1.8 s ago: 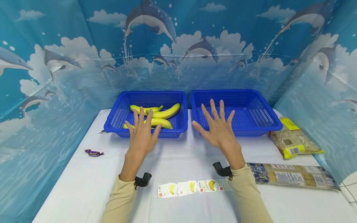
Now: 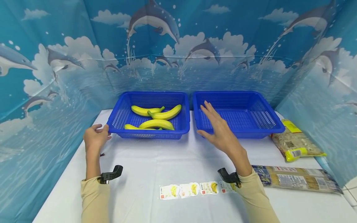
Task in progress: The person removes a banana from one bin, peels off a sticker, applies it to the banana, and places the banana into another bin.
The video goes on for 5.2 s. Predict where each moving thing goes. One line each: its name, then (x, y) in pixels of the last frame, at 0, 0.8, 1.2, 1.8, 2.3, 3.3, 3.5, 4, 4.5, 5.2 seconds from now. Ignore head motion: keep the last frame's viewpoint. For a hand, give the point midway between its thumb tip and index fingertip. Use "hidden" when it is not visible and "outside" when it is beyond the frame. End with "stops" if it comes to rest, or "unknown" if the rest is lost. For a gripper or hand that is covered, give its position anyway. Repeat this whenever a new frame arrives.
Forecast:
right hand: (205, 119) (198, 109) (188, 103) (176, 103) (168, 105) (167, 110) (167, 110) (168, 113) stops

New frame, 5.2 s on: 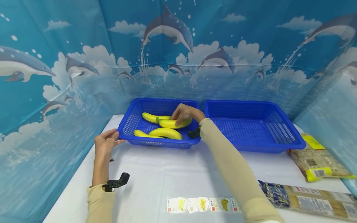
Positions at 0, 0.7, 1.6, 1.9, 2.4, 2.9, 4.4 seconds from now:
yellow banana: (175, 124) (178, 121) (186, 125) (193, 130) (204, 139) (207, 146) (206, 160)
left hand: (122, 131) (123, 132) (123, 132) (123, 132) (122, 132) (125, 132) (189, 148)
right hand: (178, 122) (180, 120) (192, 123) (199, 128) (213, 137) (217, 146) (217, 161)

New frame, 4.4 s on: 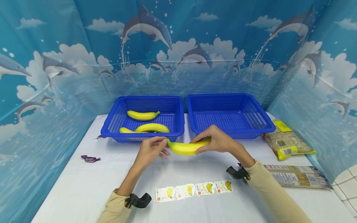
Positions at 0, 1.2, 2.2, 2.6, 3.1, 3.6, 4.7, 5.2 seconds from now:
yellow banana: (188, 149) (190, 159) stops
left hand: (173, 140) (175, 151) (174, 153) (175, 153) (175, 155) (204, 190) (207, 193) (207, 191)
right hand: (198, 149) (208, 156) (208, 159) (208, 159) (209, 159) stops

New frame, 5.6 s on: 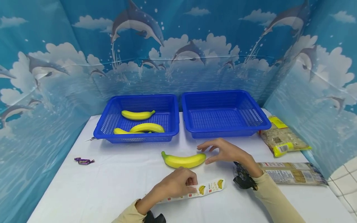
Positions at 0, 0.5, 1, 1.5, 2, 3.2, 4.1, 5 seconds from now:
strip of banana stickers: (189, 193) (179, 186) (172, 178) (176, 177) (176, 178) (173, 186) (167, 191) (177, 190)
white banana sticker: (216, 185) (204, 178) (197, 173) (198, 173) (197, 173) (197, 168) (200, 166) (200, 166)
left hand: (201, 190) (193, 182) (184, 175) (191, 173) (193, 174) (191, 179) (194, 184) (193, 165)
right hand: (207, 156) (204, 159) (201, 170) (196, 169) (197, 171) (200, 165) stops

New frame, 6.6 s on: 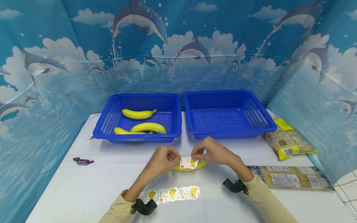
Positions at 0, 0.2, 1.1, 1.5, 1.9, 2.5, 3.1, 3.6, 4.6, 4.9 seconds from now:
left hand: (184, 160) (184, 161) (184, 161) (184, 160) (185, 163) (188, 166) (189, 166) (189, 165) (184, 166) (184, 163)
right hand: (197, 159) (197, 160) (197, 161) (195, 161) (194, 166) (195, 167) (194, 167) (193, 167) (199, 166) (203, 158)

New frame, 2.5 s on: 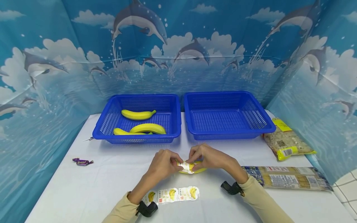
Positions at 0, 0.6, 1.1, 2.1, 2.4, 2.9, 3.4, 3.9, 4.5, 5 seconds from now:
yellow banana: (186, 167) (186, 166) (186, 166) (186, 165) (187, 163) (190, 159) (191, 157) (199, 152) (213, 137) (213, 127)
white banana sticker: (187, 168) (187, 166) (187, 165) (188, 165) (189, 163) (191, 158) (192, 156) (202, 152) (216, 137) (217, 127)
left hand: (188, 166) (189, 166) (189, 166) (184, 166) (184, 163) (186, 160) (187, 159) (190, 152) (195, 142) (198, 135)
right hand: (195, 168) (193, 167) (192, 167) (199, 166) (202, 158) (207, 148) (210, 147) (220, 144) (235, 130) (236, 118)

